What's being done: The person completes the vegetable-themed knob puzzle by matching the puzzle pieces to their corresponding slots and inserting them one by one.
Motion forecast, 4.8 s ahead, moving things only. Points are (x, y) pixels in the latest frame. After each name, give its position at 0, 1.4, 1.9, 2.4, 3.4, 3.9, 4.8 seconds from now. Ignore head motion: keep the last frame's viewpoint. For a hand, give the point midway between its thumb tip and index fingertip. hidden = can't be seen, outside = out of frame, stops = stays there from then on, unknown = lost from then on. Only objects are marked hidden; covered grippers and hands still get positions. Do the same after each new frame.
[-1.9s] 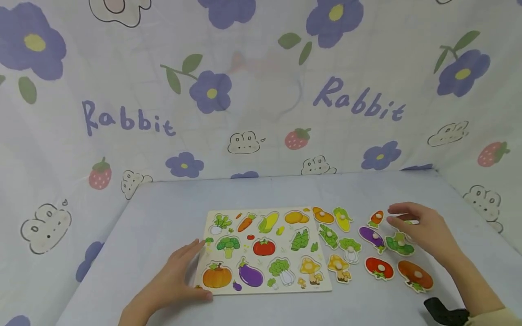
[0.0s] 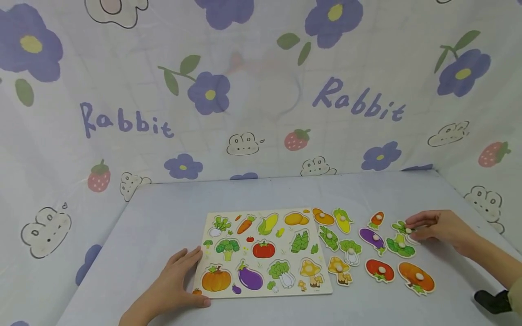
white radish puzzle piece: (406, 232) (360, 228) (282, 229) (239, 227) (218, 229) stops
right hand: (397, 223) (354, 219) (286, 220) (248, 216) (227, 220) stops

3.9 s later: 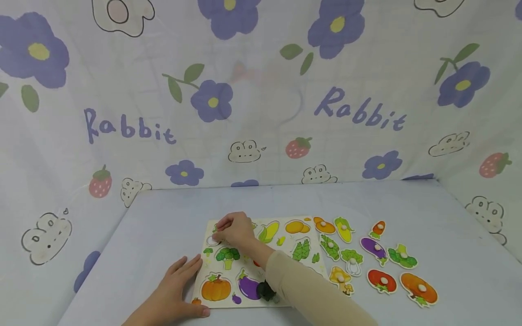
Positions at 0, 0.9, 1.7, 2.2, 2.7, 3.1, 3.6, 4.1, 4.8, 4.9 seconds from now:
right hand: (224, 226) (226, 224) (227, 224) (227, 225) (247, 224) (280, 221) (328, 211) (370, 217) stops

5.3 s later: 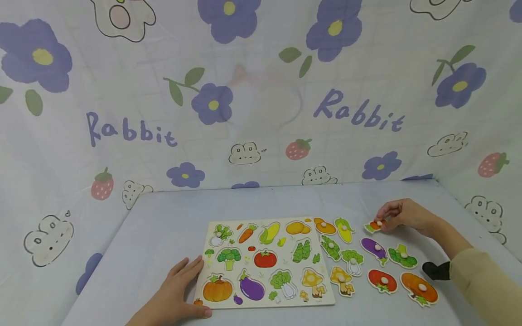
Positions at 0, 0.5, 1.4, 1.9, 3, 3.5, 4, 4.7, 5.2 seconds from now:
orange carrot puzzle piece: (375, 225) (368, 217) (326, 225) (295, 226) (261, 230) (257, 234) (253, 234) (246, 235) (245, 235)
right hand: (371, 217) (365, 211) (328, 220) (301, 223) (265, 223) (261, 226) (259, 225) (253, 226) (251, 227)

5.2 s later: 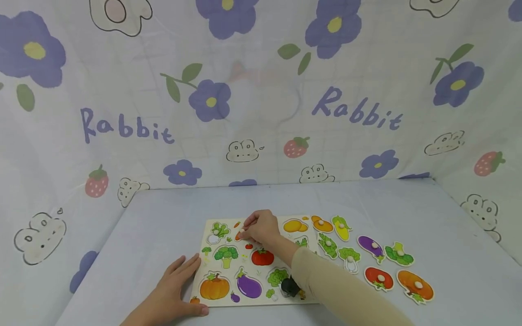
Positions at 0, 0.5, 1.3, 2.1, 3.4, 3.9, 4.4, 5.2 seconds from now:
right hand: (249, 225) (249, 225) (250, 225) (252, 225) (332, 207) (339, 216) stops

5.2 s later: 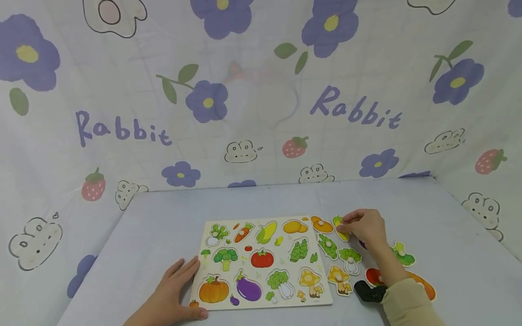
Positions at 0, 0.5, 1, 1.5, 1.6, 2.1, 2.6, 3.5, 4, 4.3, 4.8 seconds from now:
yellow-green corn puzzle piece: (342, 228) (339, 222) (331, 218) (325, 219) (325, 219) (320, 221) (318, 223) (303, 223) (269, 239) stops
right hand: (337, 218) (337, 214) (331, 211) (326, 212) (326, 211) (321, 213) (318, 215) (304, 214) (277, 228) (276, 231) (272, 228)

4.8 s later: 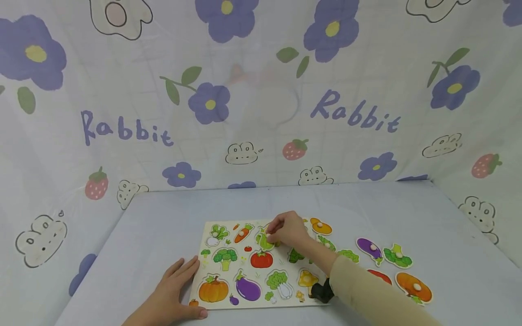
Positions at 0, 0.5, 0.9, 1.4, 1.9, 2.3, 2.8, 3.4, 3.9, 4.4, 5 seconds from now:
right hand: (272, 228) (271, 225) (270, 224) (270, 224) (271, 224) (271, 225) (272, 225) (271, 225) (279, 216) (318, 208) (319, 215)

